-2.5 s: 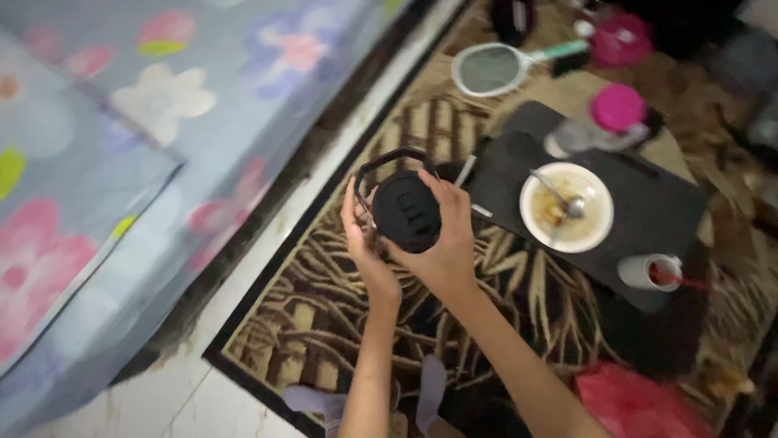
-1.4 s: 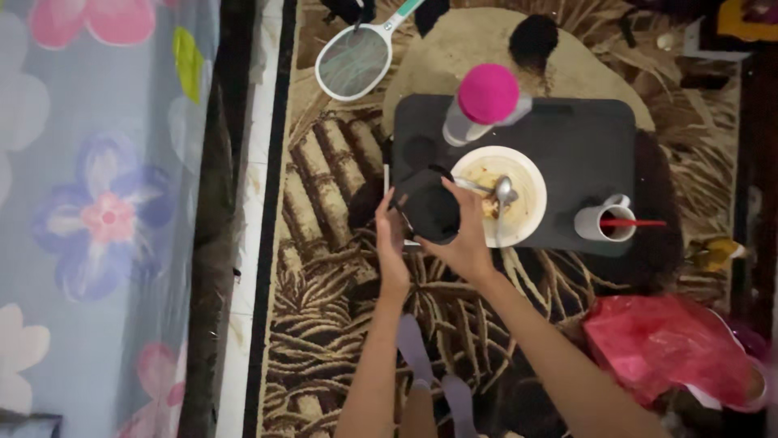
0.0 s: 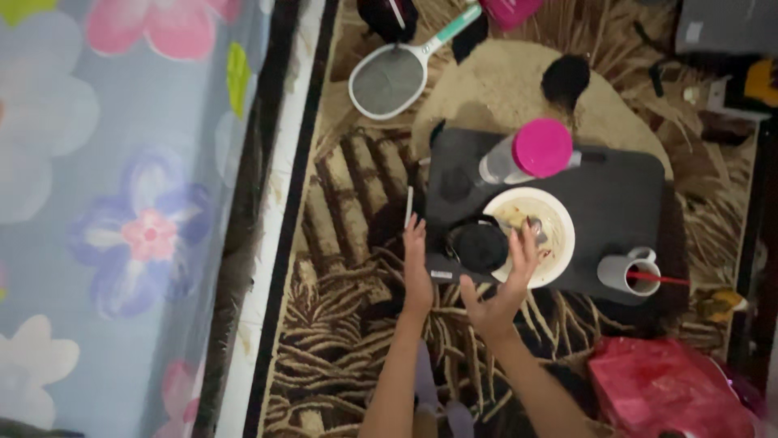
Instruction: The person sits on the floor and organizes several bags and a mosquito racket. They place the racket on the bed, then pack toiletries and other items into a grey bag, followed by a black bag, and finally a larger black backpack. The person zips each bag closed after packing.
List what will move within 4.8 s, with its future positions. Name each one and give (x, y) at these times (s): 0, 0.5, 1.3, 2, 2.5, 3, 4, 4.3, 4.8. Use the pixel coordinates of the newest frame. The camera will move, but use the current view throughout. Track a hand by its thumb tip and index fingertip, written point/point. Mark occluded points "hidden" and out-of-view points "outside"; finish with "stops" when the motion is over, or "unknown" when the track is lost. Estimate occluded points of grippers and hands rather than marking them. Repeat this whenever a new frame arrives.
left hand: (416, 237)/(415, 213) (337, 112)/(349, 92) outside outside outside outside outside outside outside
right hand: (463, 270)/(516, 231) (443, 100)/(466, 58) outside outside outside outside outside outside outside

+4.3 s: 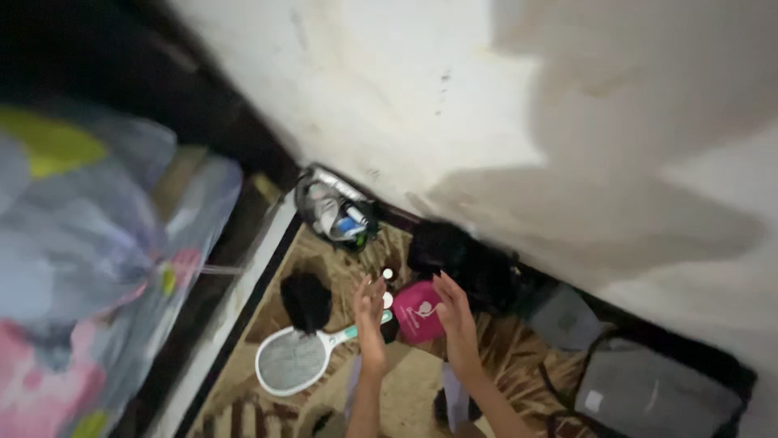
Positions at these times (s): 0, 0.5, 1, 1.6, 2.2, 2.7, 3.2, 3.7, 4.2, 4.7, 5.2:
white and green mosquito racket: (316, 348) (316, 348) (316, 348) (316, 348) (316, 348) (307, 325) (300, 333) (289, 348) (287, 343) (294, 344) (276, 393)
left hand: (365, 297)/(368, 276) (356, 361)/(350, 338) (359, 373)/(351, 353) (357, 322)/(355, 305) (350, 338)/(345, 322) (336, 348)/(333, 336) (330, 335)/(332, 323) (336, 350)/(330, 341) (341, 353)/(331, 345) (349, 363)/(338, 360) (357, 398)/(347, 386)
right hand: (443, 300)/(445, 273) (422, 325)/(415, 299) (415, 330)/(404, 310) (391, 304)/(384, 288) (367, 319)/(357, 302) (360, 308)/(352, 298) (362, 326)/(352, 316) (357, 345)/(351, 337) (356, 345)/(349, 341) (376, 357)/(361, 342) (385, 379)/(366, 364)

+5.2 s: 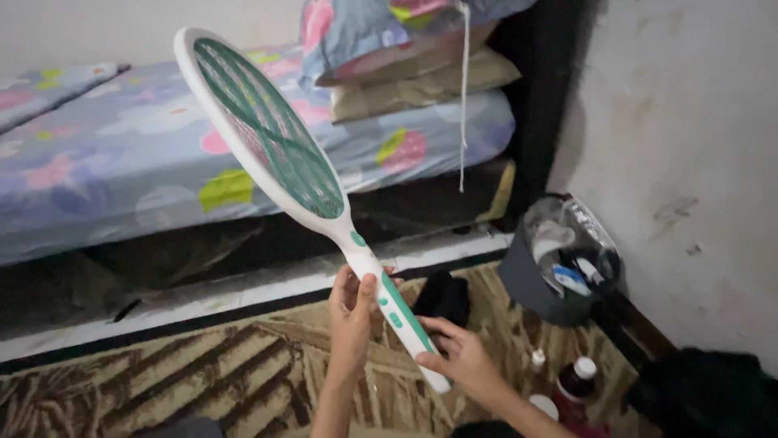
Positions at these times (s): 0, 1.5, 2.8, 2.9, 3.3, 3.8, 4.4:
white and green mosquito racket: (319, 204) (203, 18) (246, 109) stops
grey toiletry bag: (559, 260) (559, 260) (559, 260) (559, 260) (559, 260) (559, 260) (575, 256)
left hand: (370, 273)/(375, 264) (242, 81)/(244, 81) (315, 138)/(339, 131) (327, 147)/(353, 139) (405, 187)/(422, 181) (517, 245)/(514, 247) (536, 267)/(519, 270)
right hand: (417, 351)/(413, 320) (244, 137)/(262, 120) (340, 150)/(348, 131) (351, 159)/(358, 139) (496, 180)/(490, 163) (626, 247)/(625, 246) (627, 275)/(643, 289)

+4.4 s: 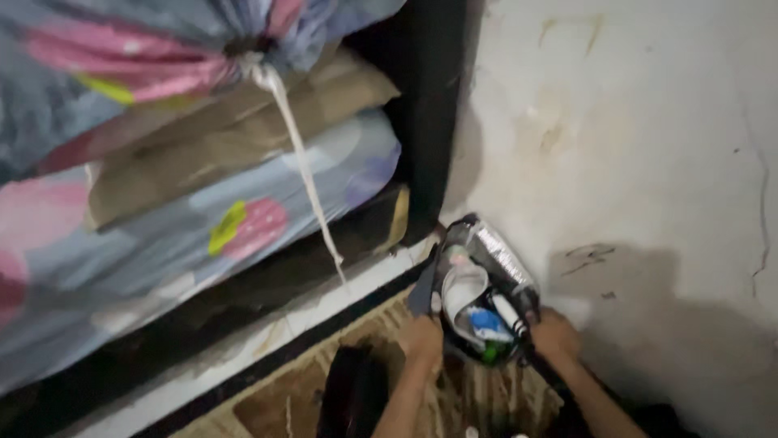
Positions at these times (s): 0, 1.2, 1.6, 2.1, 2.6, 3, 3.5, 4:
grey toiletry bag: (477, 294) (452, 331) stops
brown medicine bottle with white cap: outside outside (484, 434) outside outside outside outside outside
left hand: (436, 319)/(419, 319) (458, 426)/(442, 420) outside/(444, 431) outside/(493, 436) outside/(465, 430) outside outside unknown
right hand: (529, 311)/(544, 322) (514, 408)/(528, 393) outside/(490, 419) outside outside outside outside unknown

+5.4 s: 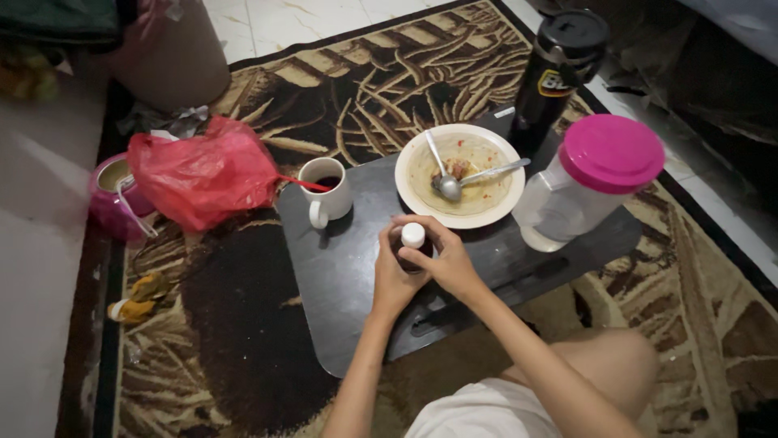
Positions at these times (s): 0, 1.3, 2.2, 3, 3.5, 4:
left hand: (435, 264)/(398, 226) outside outside outside outside outside
right hand: (402, 257)/(404, 221) outside outside outside outside outside

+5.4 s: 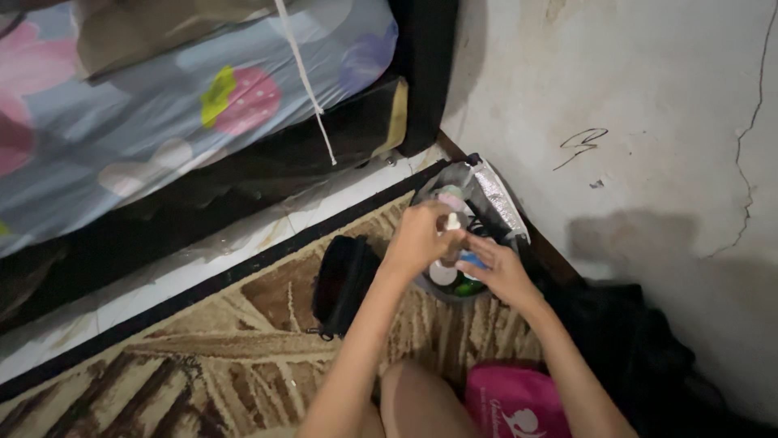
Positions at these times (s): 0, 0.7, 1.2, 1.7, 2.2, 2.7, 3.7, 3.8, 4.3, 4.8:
pink zip pouch: (515, 405) (515, 405) (508, 407) (510, 405) (522, 416) (506, 432) stops
small black bag with handles: (602, 322) (602, 322) (602, 322) (602, 322) (602, 322) (583, 312) (587, 332) (597, 343) (520, 389) (372, 427)
left hand: (460, 233)/(454, 222) (417, 245)/(419, 246) (418, 252)/(419, 244) (458, 264)/(460, 246) (534, 358)/(527, 330) (534, 335)/(537, 331) (533, 340)/(549, 285) (553, 363)/(557, 292) (520, 432)/(399, 318) (343, 361)/(355, 324)
right hand: (461, 266)/(463, 235) (472, 283)/(472, 261) (517, 387)/(522, 358) (537, 427)/(568, 396) (524, 419)/(550, 398) (585, 324)/(597, 274) (653, 260)/(662, 251) (671, 275)/(673, 266) (620, 332)/(607, 250) (396, 337)/(388, 300)

